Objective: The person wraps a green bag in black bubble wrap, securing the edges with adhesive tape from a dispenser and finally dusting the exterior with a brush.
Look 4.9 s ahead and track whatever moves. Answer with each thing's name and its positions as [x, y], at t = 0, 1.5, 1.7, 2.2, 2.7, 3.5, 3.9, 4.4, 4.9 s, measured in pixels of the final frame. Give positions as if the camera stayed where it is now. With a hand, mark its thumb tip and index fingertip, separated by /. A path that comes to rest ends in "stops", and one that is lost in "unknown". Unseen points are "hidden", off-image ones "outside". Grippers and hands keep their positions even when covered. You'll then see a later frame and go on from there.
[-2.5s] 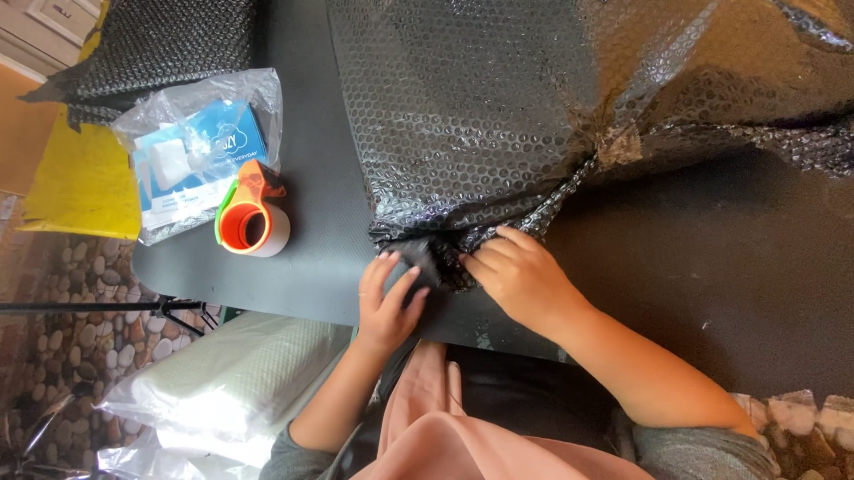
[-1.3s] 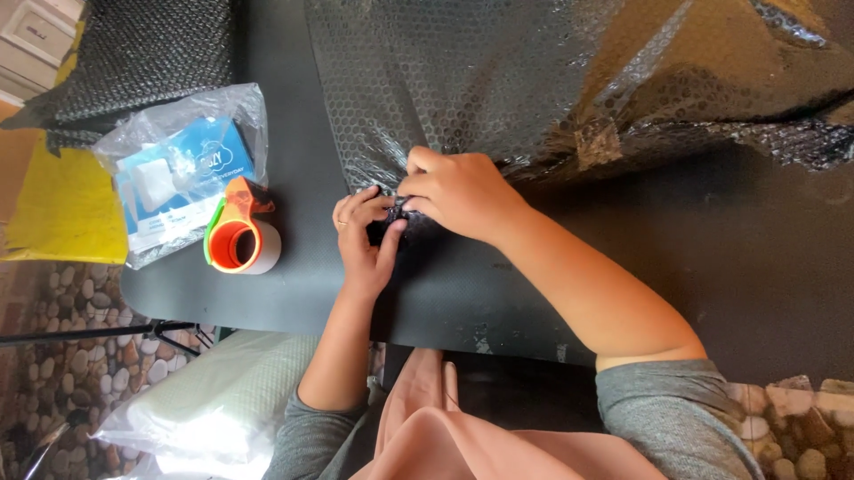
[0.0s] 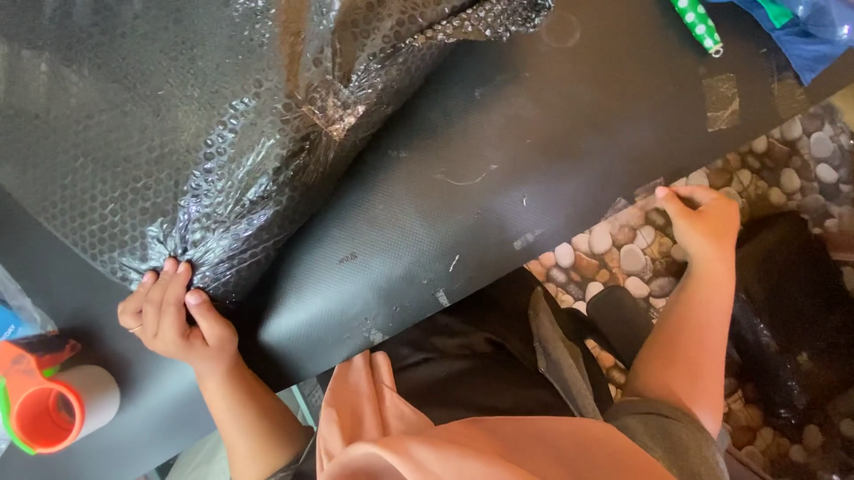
black bubble-wrapped package: [200, 100] [207, 77] [209, 72] [222, 78] [275, 71] [180, 135] [179, 136] [160, 145] [156, 141]
piece of clear tape: [650, 193] [156, 261] [146, 271] [155, 284] hidden hidden hidden hidden hidden
left hand: [186, 292]/[188, 267] [174, 310]/[176, 284] [179, 308]/[173, 283] [227, 327]/[155, 305] [229, 314]/[189, 266] [388, 315]/[384, 278] [386, 288]/[415, 248] [432, 331]/[437, 302] [428, 343]/[423, 333]
right hand: [665, 192]/[667, 195] [180, 267]/[121, 233] [172, 275]/[119, 252] [206, 209]/[176, 186] [487, 184]/[510, 92] [463, 304]/[440, 303] [479, 269]/[463, 253] [445, 258]/[446, 263] [449, 263]/[449, 266]

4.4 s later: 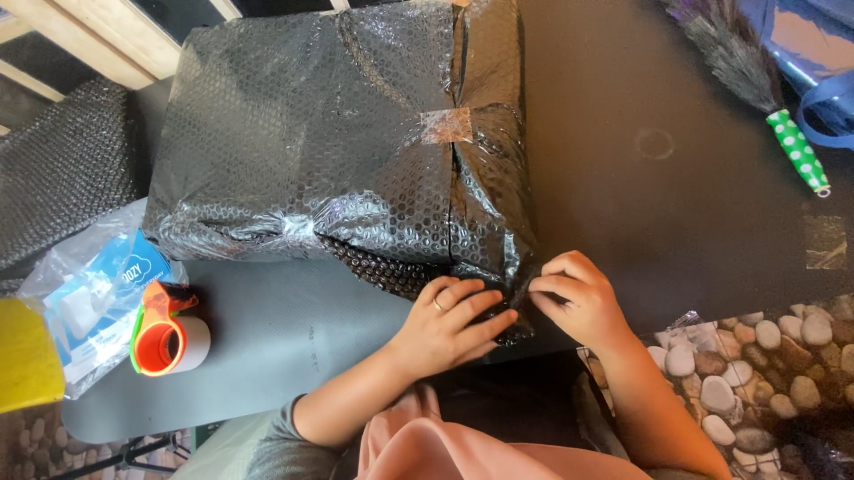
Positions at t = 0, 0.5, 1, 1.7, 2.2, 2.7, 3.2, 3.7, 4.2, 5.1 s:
black bubble-wrapped package: [347, 140] [345, 137] [346, 141] [337, 143] [335, 149] [330, 154] [334, 147] [353, 142] [319, 145] [316, 144]
piece of clear tape: [683, 321] [683, 321] [683, 321] [683, 321] [683, 321] [683, 321] [683, 321] [709, 325] [568, 292] [451, 230]
left hand: [504, 341]/[515, 314] [498, 348]/[495, 339] [455, 319]/[454, 324] [472, 297]/[465, 300] [481, 246]/[475, 242] [484, 283]/[492, 257] [518, 281]/[507, 262] [529, 277]/[510, 263] [511, 267]/[502, 261] [506, 274]/[504, 260]
right hand: [528, 286]/[529, 289] [530, 292]/[530, 294] [501, 288]/[471, 277] [469, 306]/[470, 282] [479, 268]/[501, 257] [491, 271]/[501, 258] [738, 321]/[739, 317] [693, 339]/[693, 342] [587, 309]/[594, 305] [458, 232]/[466, 220]

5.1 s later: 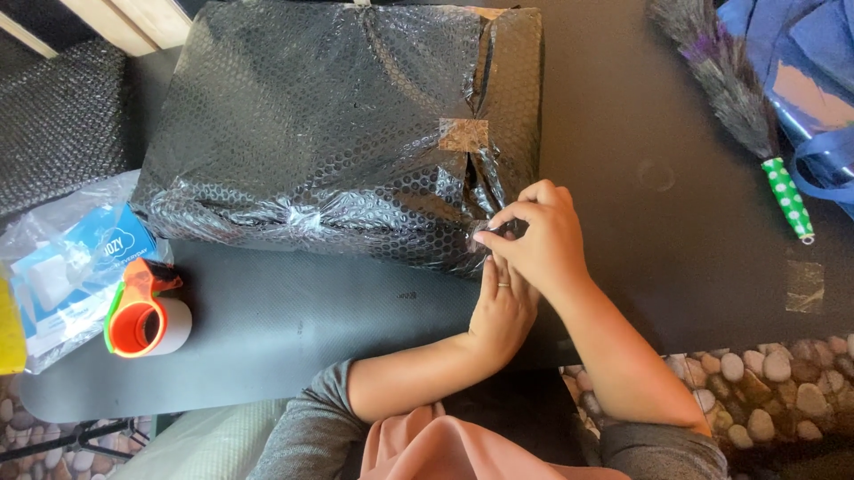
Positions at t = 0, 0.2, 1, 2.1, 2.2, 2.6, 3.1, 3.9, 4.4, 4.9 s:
black bubble-wrapped package: [354, 133] [358, 137] [359, 136] [388, 158] [385, 164] [377, 181] [383, 182] [375, 203] [371, 192] [340, 222]
feather duster with green dotted handle: [741, 107] [741, 107] [741, 107] [730, 110] [731, 108] [709, 105] [216, 273] [262, 161] [251, 175] [360, 230]
piece of clear tape: [480, 235] [489, 234] [579, 223] stops
left hand: [528, 284]/[526, 270] [533, 288]/[531, 267] [299, 258]/[299, 268] [196, 299]/[182, 279] [196, 300]/[179, 275] [195, 318]/[180, 286] [219, 323]/[199, 299] [207, 340]/[195, 310] [279, 349]/[236, 324] [292, 354]/[267, 306]
right hand: [486, 238]/[497, 227] [492, 236]/[513, 205] [492, 253]/[489, 237] [743, 207]/[798, 181] [758, 219]/[815, 205] [766, 197]/[776, 190] [470, 203]/[445, 192] [471, 202]/[464, 176] [470, 190]/[461, 165] [559, 209]/[548, 192]

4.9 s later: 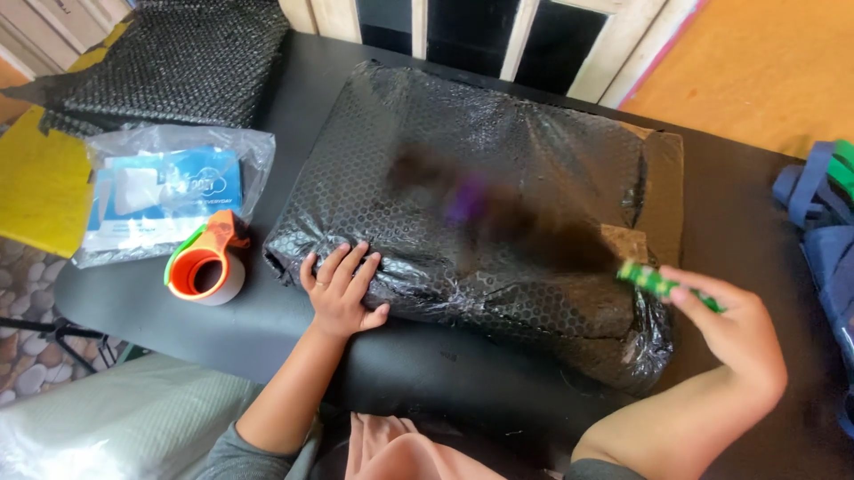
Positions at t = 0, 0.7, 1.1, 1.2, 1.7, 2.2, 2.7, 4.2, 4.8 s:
black bubble-wrapped package: [480, 213] [482, 208] [479, 208] [481, 205] [482, 204] [485, 205] [483, 206] [541, 189] [532, 187]
feather duster with green dotted handle: [534, 227] [575, 181] [529, 207] [520, 243] [564, 229] [694, 183] [720, 183] [732, 116] [675, 91]
left hand: [386, 307]/[377, 256] [390, 301]/[377, 250] [387, 301]/[373, 250] [387, 301]/[374, 250] [386, 296]/[371, 246] [384, 295]/[370, 246] [383, 294]/[368, 246] [303, 202]/[342, 178] [304, 202]/[333, 175]
right hand: [674, 290]/[665, 270] [701, 266]/[694, 250] [690, 288]/[676, 267] [681, 290]/[665, 270] [729, 313]/[711, 289] [784, 310]/[774, 286] [784, 295]/[776, 277] [736, 146]/[738, 141] [652, 139]/[656, 136]

